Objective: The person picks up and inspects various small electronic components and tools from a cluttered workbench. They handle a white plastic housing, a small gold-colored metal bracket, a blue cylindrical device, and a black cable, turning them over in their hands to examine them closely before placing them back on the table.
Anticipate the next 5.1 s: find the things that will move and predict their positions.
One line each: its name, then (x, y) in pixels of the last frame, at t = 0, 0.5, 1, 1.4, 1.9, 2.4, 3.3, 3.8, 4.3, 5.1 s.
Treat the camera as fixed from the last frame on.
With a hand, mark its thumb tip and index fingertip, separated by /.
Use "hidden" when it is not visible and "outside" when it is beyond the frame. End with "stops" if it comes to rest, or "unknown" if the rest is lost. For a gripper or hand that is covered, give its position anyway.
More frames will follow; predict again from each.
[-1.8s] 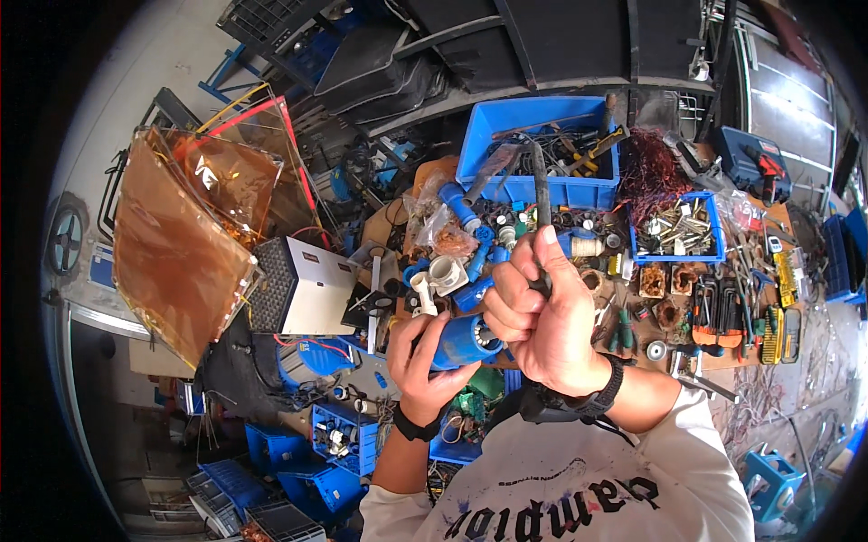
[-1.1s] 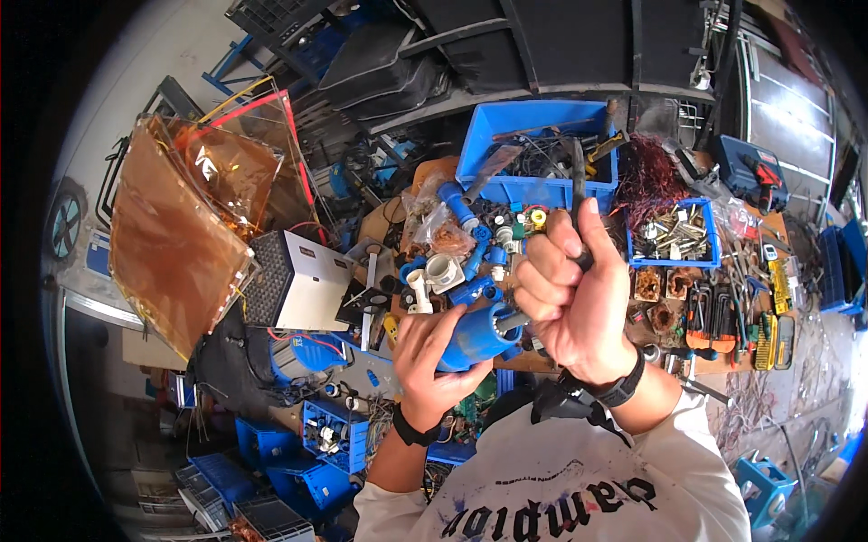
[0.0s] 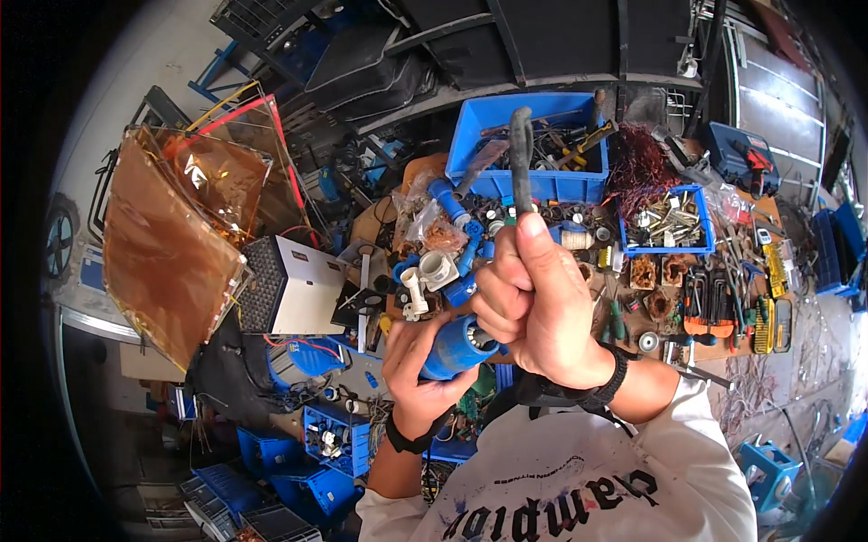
blue industrial connector with black cable: (457, 347) (467, 354) (483, 309) (498, 282) (525, 277) (511, 291) (508, 335) (498, 336) (495, 354) (485, 364)
left hand: (469, 353)/(447, 315) (483, 357)/(460, 319) (493, 352)/(394, 273) (482, 320)/(451, 269) (528, 319)/(463, 279) (515, 319)/(464, 284) (552, 339)/(524, 301) (533, 340)/(510, 306) (527, 351)/(505, 326) (513, 358)/(492, 334)
right hand: (540, 209)/(525, 285) (540, 207)/(531, 282) (615, 155)/(611, 207) (610, 156)/(617, 197) (570, 173)/(582, 194) (589, 180)/(595, 216) (587, 225)/(568, 302) (576, 164)/(566, 248) (561, 235)/(546, 309) (593, 226)/(571, 309)

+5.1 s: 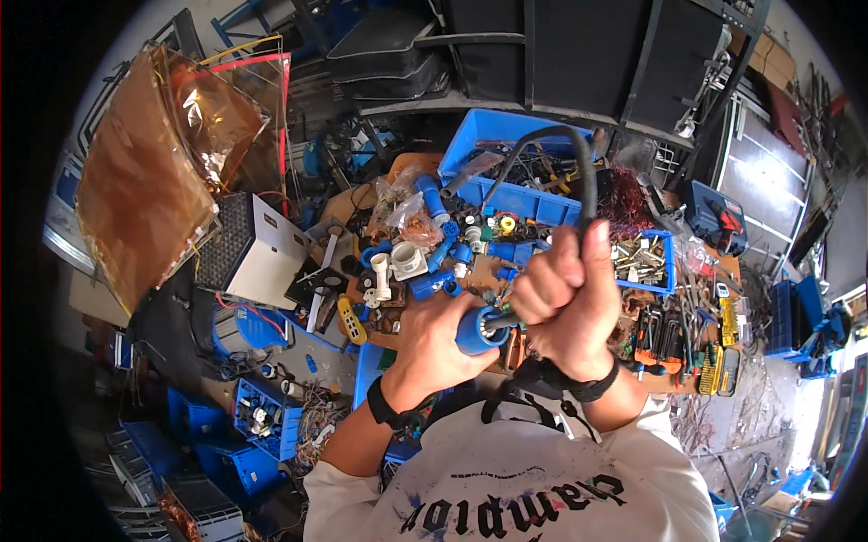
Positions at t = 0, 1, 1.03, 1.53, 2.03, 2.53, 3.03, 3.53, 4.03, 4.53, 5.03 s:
blue industrial connector with black cable: (479, 331) (493, 330) (491, 330) (479, 305) (450, 263) (423, 255) (397, 268) (376, 252) (363, 251) (354, 271) (350, 283)
left hand: (494, 338)/(480, 310) (518, 341)/(503, 310) (516, 339)/(502, 308) (510, 318)/(498, 299) (442, 201)/(467, 226) (394, 200)/(424, 216) (369, 222)/(402, 229) (358, 204)/(379, 215) (358, 219)/(382, 233) (349, 243)/(369, 254) (341, 255)/(361, 265)
right hand: (608, 215)/(578, 281) (592, 209)/(567, 284) (583, 211)/(560, 284) (533, 130)/(533, 196) (531, 188)/(497, 190) (455, 306)/(473, 248) (421, 320)/(439, 265) (429, 298)/(451, 254) (576, 375)/(571, 374) (556, 374)/(568, 375) (570, 352)/(574, 359)

